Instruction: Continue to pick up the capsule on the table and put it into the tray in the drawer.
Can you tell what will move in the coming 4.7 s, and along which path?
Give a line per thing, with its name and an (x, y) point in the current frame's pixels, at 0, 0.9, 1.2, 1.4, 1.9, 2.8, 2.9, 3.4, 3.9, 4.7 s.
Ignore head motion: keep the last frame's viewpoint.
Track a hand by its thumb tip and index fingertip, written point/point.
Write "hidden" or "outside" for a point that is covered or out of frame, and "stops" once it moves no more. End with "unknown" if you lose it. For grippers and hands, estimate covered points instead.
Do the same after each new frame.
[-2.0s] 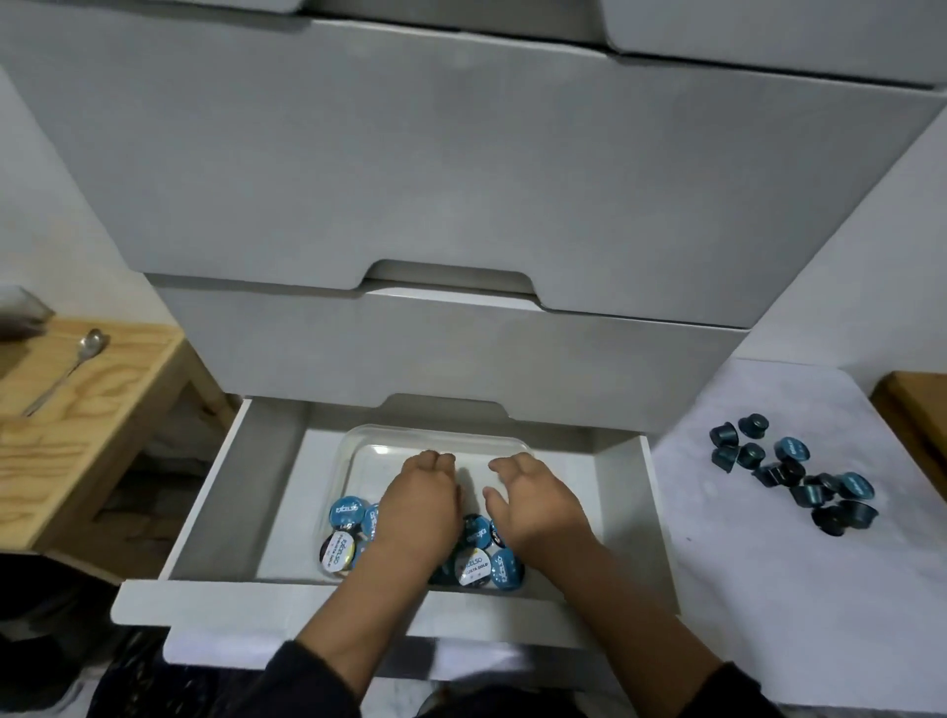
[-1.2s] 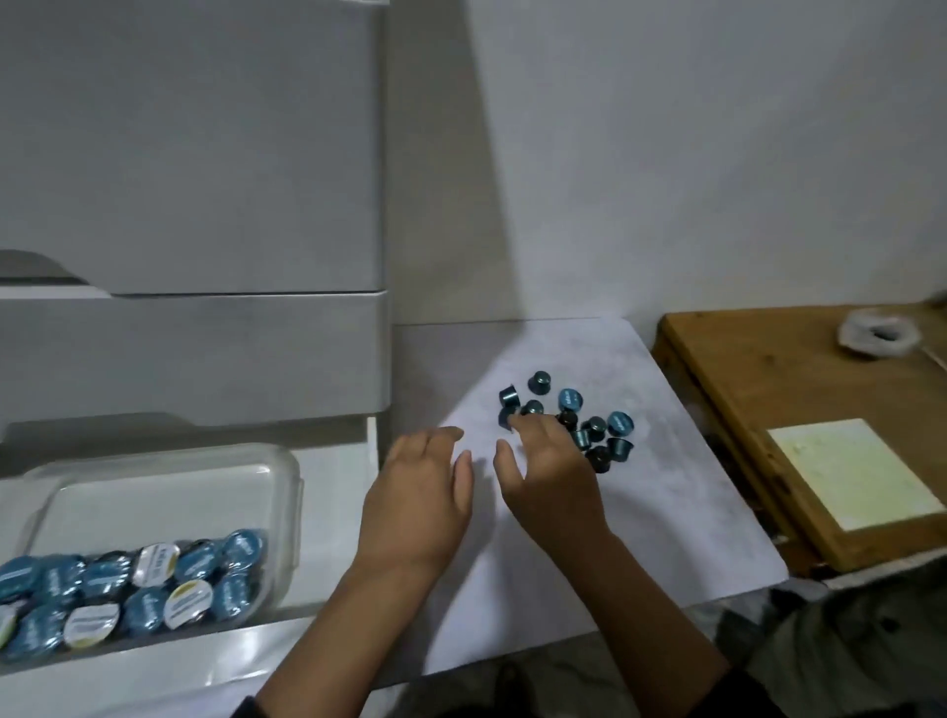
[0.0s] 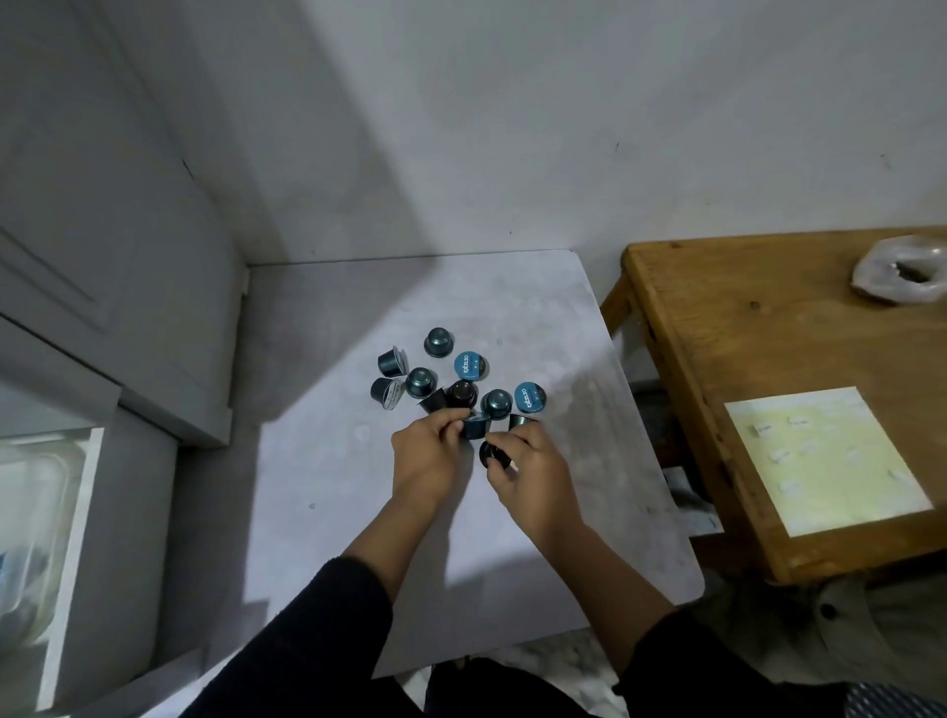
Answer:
blue-lidded coffee capsule: (473, 426) (466, 438) (473, 448) (472, 455) (380, 439) outside outside outside outside outside
blue-lidded coffee capsule: (494, 453) (521, 472) (522, 472) (515, 474) (435, 414) outside outside outside outside outside
left hand: (450, 422)/(465, 410) (454, 443)/(453, 430) (455, 453)/(459, 437) (453, 459)/(459, 440) (355, 433)/(377, 414) outside outside outside outside outside
right hand: (492, 462)/(487, 439) (525, 490)/(521, 463) (523, 486)/(529, 479) (530, 479)/(526, 481) (460, 412)/(448, 398) outside outside outside outside outside

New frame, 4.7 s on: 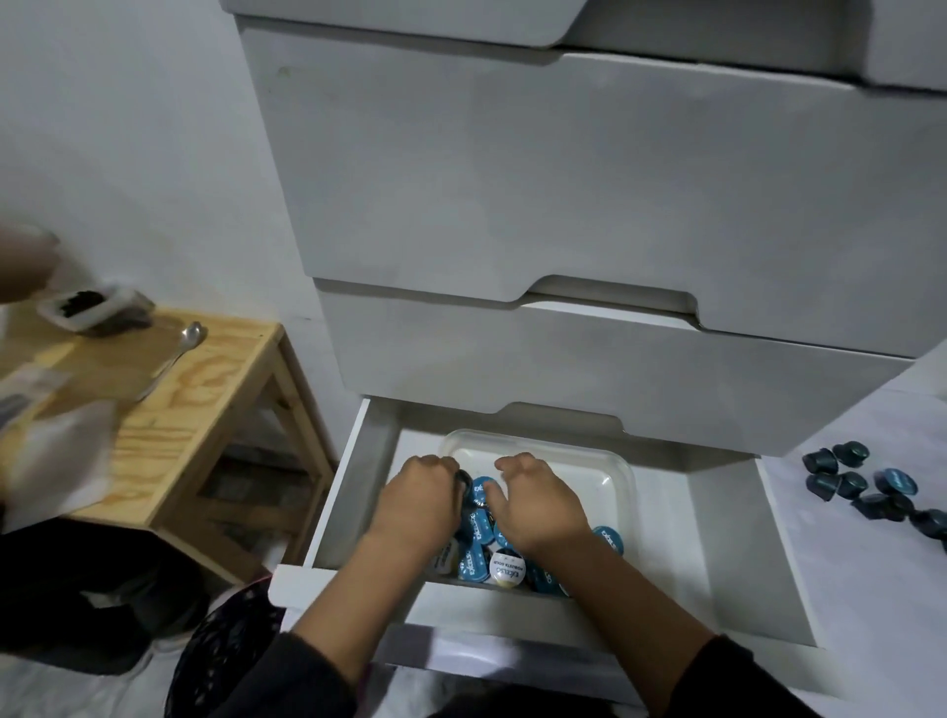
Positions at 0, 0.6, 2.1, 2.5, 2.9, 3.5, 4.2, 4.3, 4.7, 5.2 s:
white-lidded coffee capsule: hidden hidden (843, 491) (880, 474) (946, 475) (576, 475) (520, 487) (518, 489) (516, 500) (523, 499)
blue-lidded coffee capsule: hidden hidden (871, 516) (898, 499) (938, 459) (634, 509) (552, 498) (550, 499) (546, 503) (541, 501)
left hand: (460, 472)/(455, 463) (647, 490)/(628, 446) (835, 483)/(841, 477) (860, 470)/(885, 457) (925, 463)/outside (565, 462)/(585, 461) (516, 467)/(533, 474) (515, 473)/(530, 480) (513, 487)/(523, 486) (524, 456)/(519, 429)
right hand: (489, 471)/(497, 452) (678, 505)/(676, 490) (892, 519)/(879, 518) (919, 513)/(913, 493) outside (647, 498)/(644, 498) (572, 496)/(559, 487) (568, 497)/(557, 490) (561, 499)/(558, 489) (562, 467)/(563, 459)

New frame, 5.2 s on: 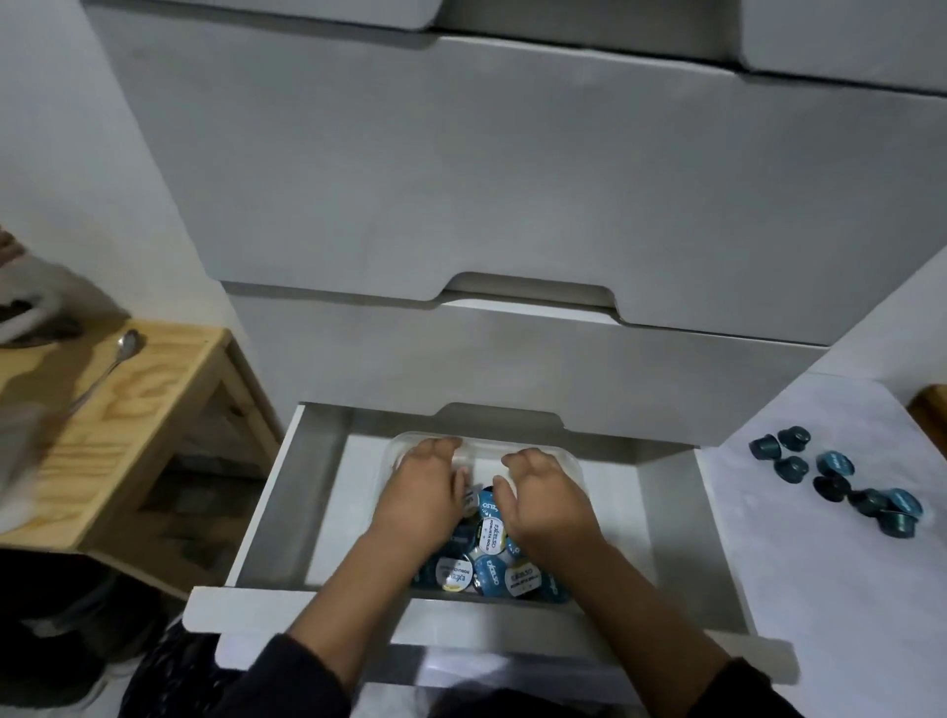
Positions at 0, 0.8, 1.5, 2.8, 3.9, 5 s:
blue-lidded black coffee capsule: (832, 486) (832, 486) (832, 486) (825, 504) (789, 460) (520, 494)
blue-lidded coffee capsule: (895, 523) (895, 523) (895, 523) (887, 530) (850, 441) (554, 492)
left hand: (463, 458)/(460, 430) (810, 503)/(789, 472) (856, 505)/(850, 490) (852, 500)/(843, 488) (792, 446)/(829, 437) (520, 473)/(534, 476)
right hand: (500, 468)/(505, 458) (813, 523)/(815, 530) (913, 526)/(913, 508) (893, 530)/(889, 523) (856, 433)/(868, 428) (561, 476)/(548, 478)

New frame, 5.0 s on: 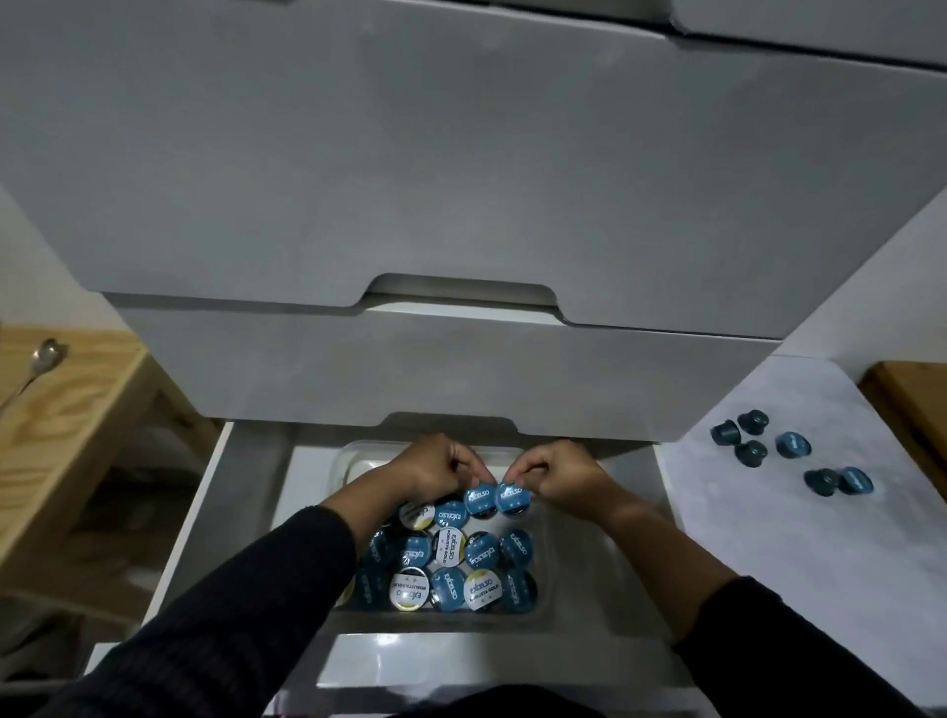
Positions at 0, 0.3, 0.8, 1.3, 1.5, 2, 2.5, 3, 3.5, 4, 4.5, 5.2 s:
white-lidded coffee capsule: (821, 481) (821, 481) (821, 481) (821, 481) (821, 481) (821, 481) (821, 481) (825, 483) (826, 486) (824, 490) (839, 501) (835, 481)
left hand: (478, 480)/(493, 482) (479, 494)/(493, 492) (480, 498)/(487, 484) (478, 502)/(469, 465) (521, 512)/(503, 456) (797, 496)/(773, 462) (852, 503)/(838, 491) (848, 486)/(849, 475) (856, 489)/(844, 476) (830, 474)/(817, 467) (886, 498)/(852, 481) (833, 476)/(836, 466)
right hand: (521, 480)/(507, 484) (522, 483)/(505, 492) (513, 491)/(501, 485) (507, 494)/(514, 466) (539, 517)/(539, 501) (809, 482)/(807, 479) (893, 487)/(879, 482) (863, 484)/(848, 470) (862, 483)/(849, 470) (862, 484)/(850, 472) (857, 488)/(844, 476) (866, 479)/(849, 469)

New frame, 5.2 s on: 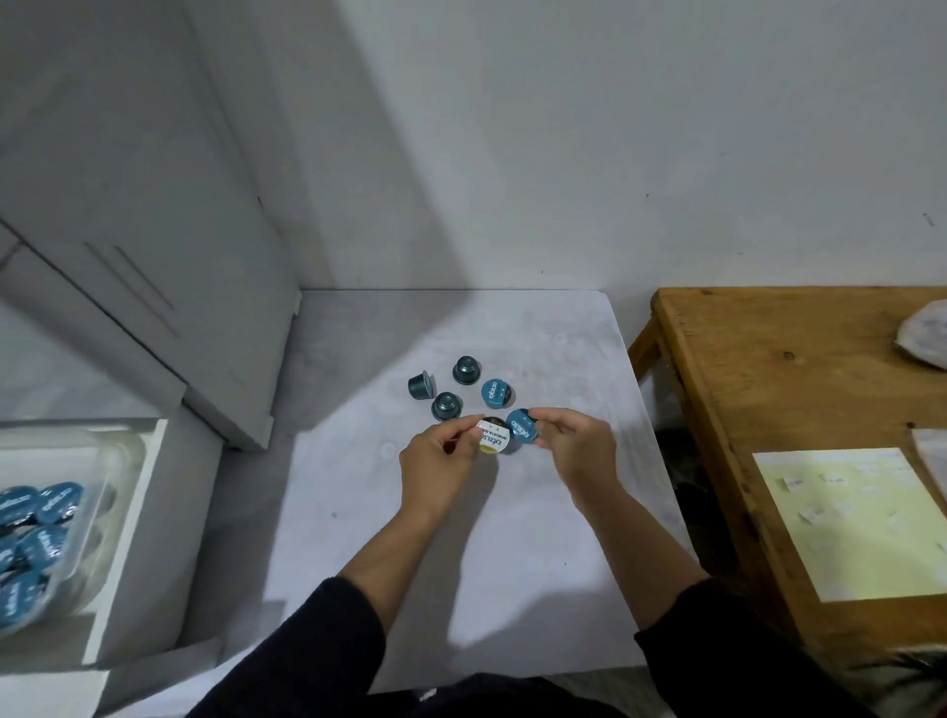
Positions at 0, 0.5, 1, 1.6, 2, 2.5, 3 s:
white-lidded coffee capsule: (493, 434) (220, 461) outside outside outside outside outside
blue-lidded coffee capsule: (522, 425) (306, 410) outside outside outside outside outside
left hand: (478, 430)/(487, 417) (195, 453)/(219, 436) outside outside outside outside outside
right hand: (541, 427)/(528, 416) (332, 402)/(310, 389) outside outside outside outside outside

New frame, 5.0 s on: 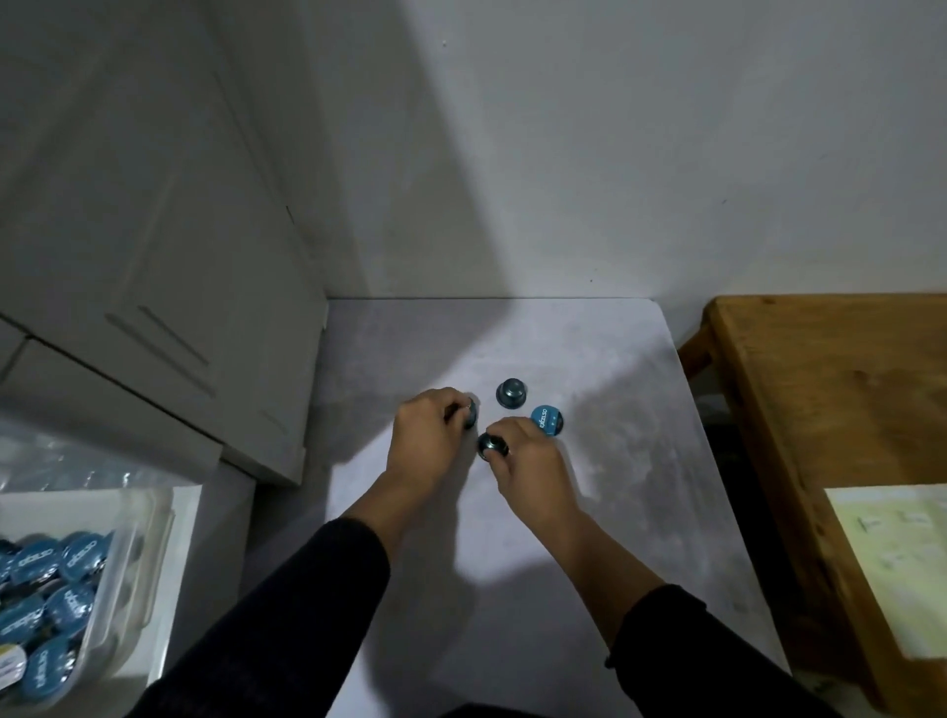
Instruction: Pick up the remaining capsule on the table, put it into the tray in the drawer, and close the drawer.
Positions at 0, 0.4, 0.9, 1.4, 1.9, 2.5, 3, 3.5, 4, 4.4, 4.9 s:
blue-lidded coffee capsule: (463, 410) (458, 421) (447, 439) (399, 450) (92, 577) outside outside outside stops
white-lidded coffee capsule: (493, 446) (486, 443) (488, 464) (460, 415) (176, 560) outside (1, 513) stops
left hand: (458, 410)/(469, 412) (440, 419)/(451, 411) (428, 436)/(438, 427) (379, 442)/(393, 426) (79, 559)/(92, 544) outside outside outside outside outside (284, 540)/(311, 481)
right hand: (493, 451)/(493, 439) (492, 434)/(483, 427) (491, 454)/(485, 443) (468, 418)/(460, 398) (167, 561)/(142, 540) outside (14, 510)/outside (20, 509)/outside outside outside (398, 504)/(406, 517)

